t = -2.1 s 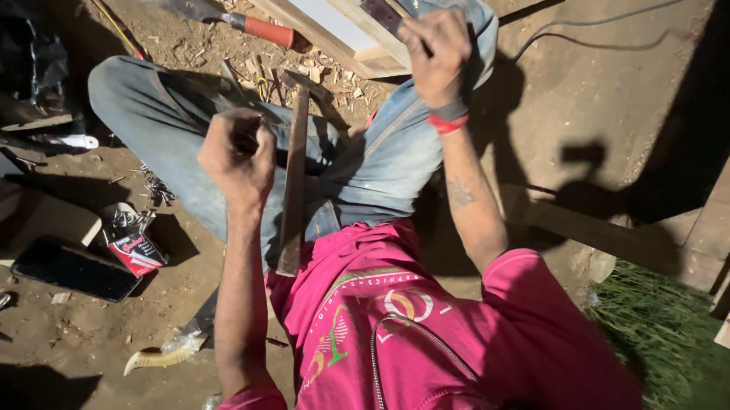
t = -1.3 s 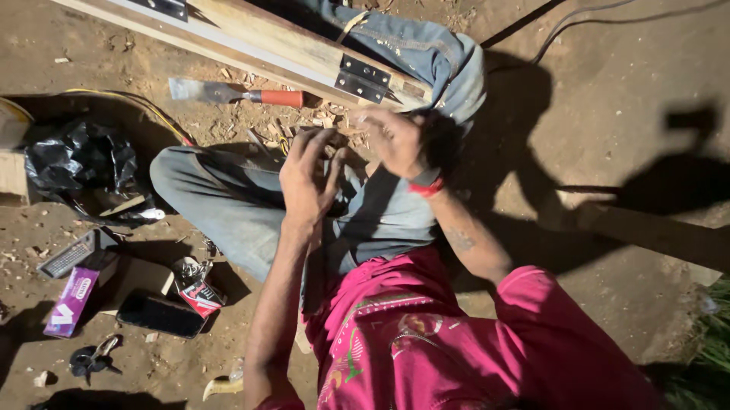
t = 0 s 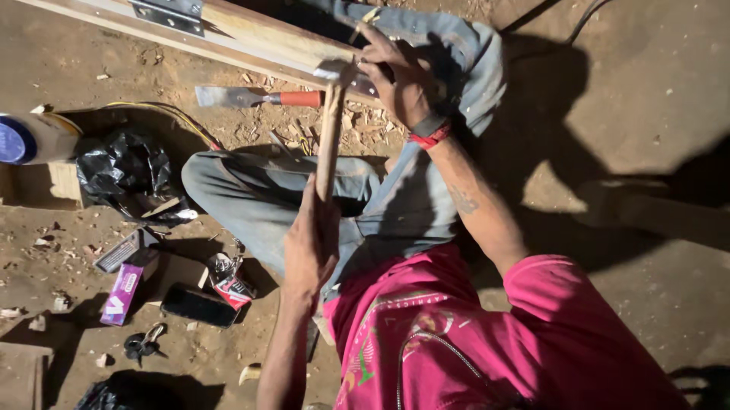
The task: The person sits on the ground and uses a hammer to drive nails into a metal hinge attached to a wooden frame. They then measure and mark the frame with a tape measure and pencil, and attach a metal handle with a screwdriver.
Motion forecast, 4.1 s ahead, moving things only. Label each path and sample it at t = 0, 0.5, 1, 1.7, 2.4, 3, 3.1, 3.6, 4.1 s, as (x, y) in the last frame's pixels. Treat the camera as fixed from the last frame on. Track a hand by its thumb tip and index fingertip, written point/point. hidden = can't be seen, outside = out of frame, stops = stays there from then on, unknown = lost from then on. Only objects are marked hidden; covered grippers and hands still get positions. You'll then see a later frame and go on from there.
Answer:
hammer with wooden handle: (326, 165) (336, 151) (308, 144) (319, 127) (326, 150) (318, 138) (314, 140) (323, 183) (328, 215)
hinged wooden frame with white panel: (211, 40) (178, 22) (174, 16) (173, 12) (166, 11) (163, 12) (162, 11) (171, 13) (306, 67)
left hand: (334, 220)/(309, 180) (328, 197)/(304, 157) (312, 193)/(303, 171) (294, 197)/(278, 185) (298, 179)/(289, 167) (310, 182)/(292, 179) (311, 194)/(291, 184) (323, 214)/(316, 218) (319, 198)/(312, 195)
right hand: (364, 69)/(366, 27) (361, 69)/(372, 12) (362, 84)/(370, 71) (355, 89)/(364, 76) (357, 86)/(377, 79) (353, 82)/(377, 44) (351, 86)/(376, 43) (369, 95)/(388, 33) (381, 89)/(382, 50)

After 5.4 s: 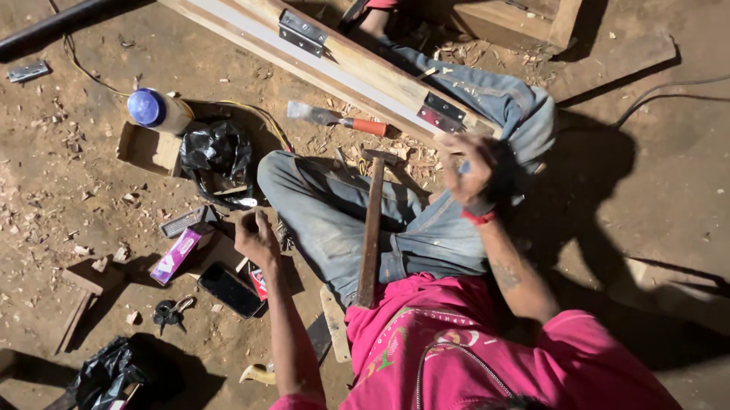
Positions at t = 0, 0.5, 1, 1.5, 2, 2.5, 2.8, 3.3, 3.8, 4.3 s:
hammer with wooden handle: (373, 222) (373, 222) (372, 223) (367, 229) (361, 230) (413, 179) (408, 178) (397, 173) (402, 163) (372, 146)
hinged wooden frame with white panel: (314, 63) (314, 63) (314, 63) (314, 63) (314, 63) (309, 44) (302, 43) (303, 44) (304, 42) (298, 43)
left hand: (260, 211)/(259, 212) (387, 194)/(384, 187) (383, 199)/(376, 178) (381, 211)/(370, 192) (371, 220)/(361, 193) (396, 217)/(394, 182) (394, 215)/(388, 181) (386, 211)/(378, 181) (382, 205)/(374, 184) (364, 193)/(355, 184)
right hand: (444, 149)/(446, 137) (400, 197)/(397, 191) (463, 124)/(462, 117) (462, 124)/(460, 118) (459, 125)/(459, 118) (454, 125)/(463, 101) (449, 126)/(460, 97) (456, 125)/(474, 87) (452, 129)/(485, 80) (443, 134)/(477, 89)

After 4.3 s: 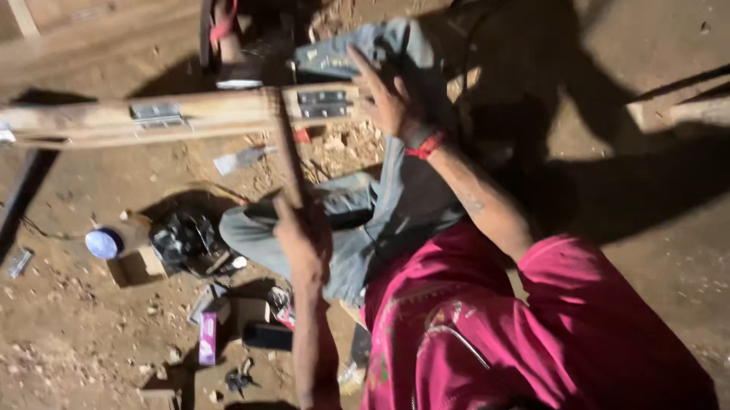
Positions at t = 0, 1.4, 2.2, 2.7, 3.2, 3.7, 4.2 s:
hammer with wooden handle: (291, 165) (304, 166) (349, 229) (355, 216) (355, 225) stops
hinged wooden frame with white panel: (171, 118) (176, 119) (193, 117) (196, 124) (195, 121) (182, 122) (182, 121)
left hand: (316, 205)/(305, 201) (324, 198)/(314, 204) (357, 210)/(362, 216) (358, 196)/(368, 198) (192, 98)/(178, 100) (170, 76)/(174, 88) (147, 63)/(140, 77)
right hand: (363, 103)/(357, 47) (362, 103)/(361, 48) (345, 69)/(335, 60) (317, 93)/(308, 51) (336, 92)/(337, 53) (330, 94)/(329, 61) (343, 88)/(337, 53)

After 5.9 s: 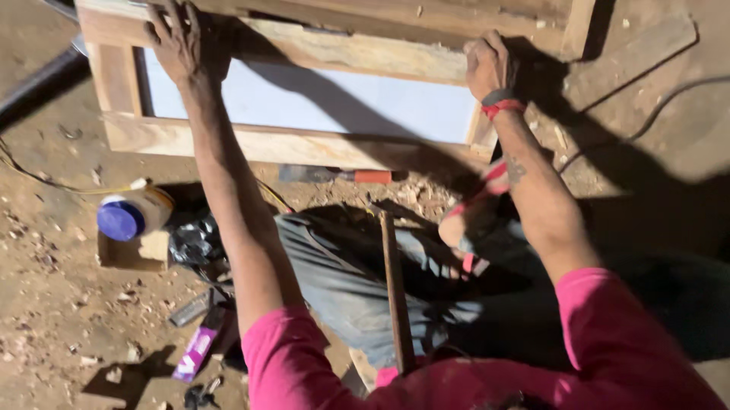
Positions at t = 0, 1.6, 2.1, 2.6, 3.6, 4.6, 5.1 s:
hammer with wooden handle: (395, 285) (383, 282) (336, 282) (286, 283) (283, 314) stops
hinged wooden frame with white panel: (302, 97) (413, 222) (413, 222) (413, 222) (413, 222) (321, 129) (331, 132)
chisel with orange handle: (336, 174) (336, 174) (336, 174) (336, 174) (353, 171) (381, 122) (375, 124)
short wooden plank: (631, 59) (614, 31) hidden hidden (310, 252) (341, 195) (341, 193)
right hand: (467, 44)/(461, 43) (671, 34)/(626, 42) unknown

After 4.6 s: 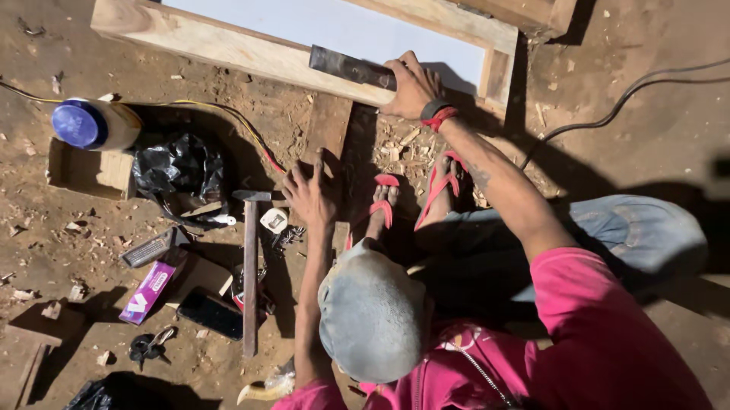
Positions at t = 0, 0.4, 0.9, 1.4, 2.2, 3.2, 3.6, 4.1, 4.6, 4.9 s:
hinged wooden frame with white panel: (314, 32) (326, 39) (379, 74) (394, 90) stops
chisel with orange handle: (371, 74) (365, 76) (377, 91) (435, 103) (527, 124) (529, 119) stops
short wooden plank: (323, 148) (323, 146) (319, 158) (318, 166) (318, 166) (316, 172) (337, 152) (318, 167) stops
metal pull handle: hidden hidden hidden hidden hidden hidden hidden hidden (330, 160) (346, 142)
left hand: (326, 182)/(318, 145) (326, 189)/(320, 153) (327, 205)/(317, 174) (348, 170)/(344, 164) (348, 149)/(351, 156) (358, 155)/(358, 138) (357, 134)/(344, 107) (407, 160)/(399, 143) (336, 226)/(324, 200) (215, 183)/(189, 174)
right hand: (375, 114)/(380, 56) (376, 114)/(376, 57) (372, 134)/(374, 85) (485, 32)/(502, 27) (539, 119)/(546, 118) (356, 191)/(343, 155) (359, 167)/(361, 142) (432, 73)/(442, 52) (332, 84)/(322, 57) (361, 94)/(348, 65)

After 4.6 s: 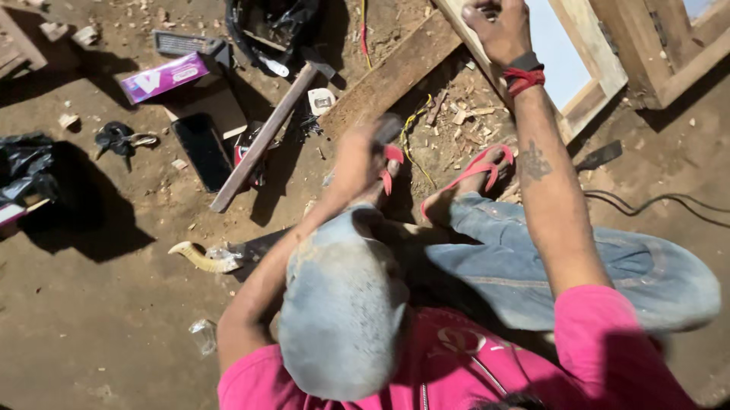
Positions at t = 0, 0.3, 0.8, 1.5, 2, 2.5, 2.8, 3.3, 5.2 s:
metal pull handle: (488, 11) (492, 47) (465, 40) (429, 31) (437, 40) (463, 40) stops
small white tape measure: (322, 100) (322, 100) (322, 100) (322, 100) (322, 100) (322, 100) (320, 103) (339, 57) outside
grey pencil: hidden (287, 11) outside outside outside (309, 95) (320, 102) (308, 60) hidden
left hand: (376, 140)/(385, 107) (283, 33)/(266, 8) (253, 37)/(226, 21) outside outside (317, 116)/(308, 92) (325, 109)/(301, 85) (333, 81)/(324, 60) outside
right hand: (461, 7)/outside (476, 36)/(483, 1) unknown

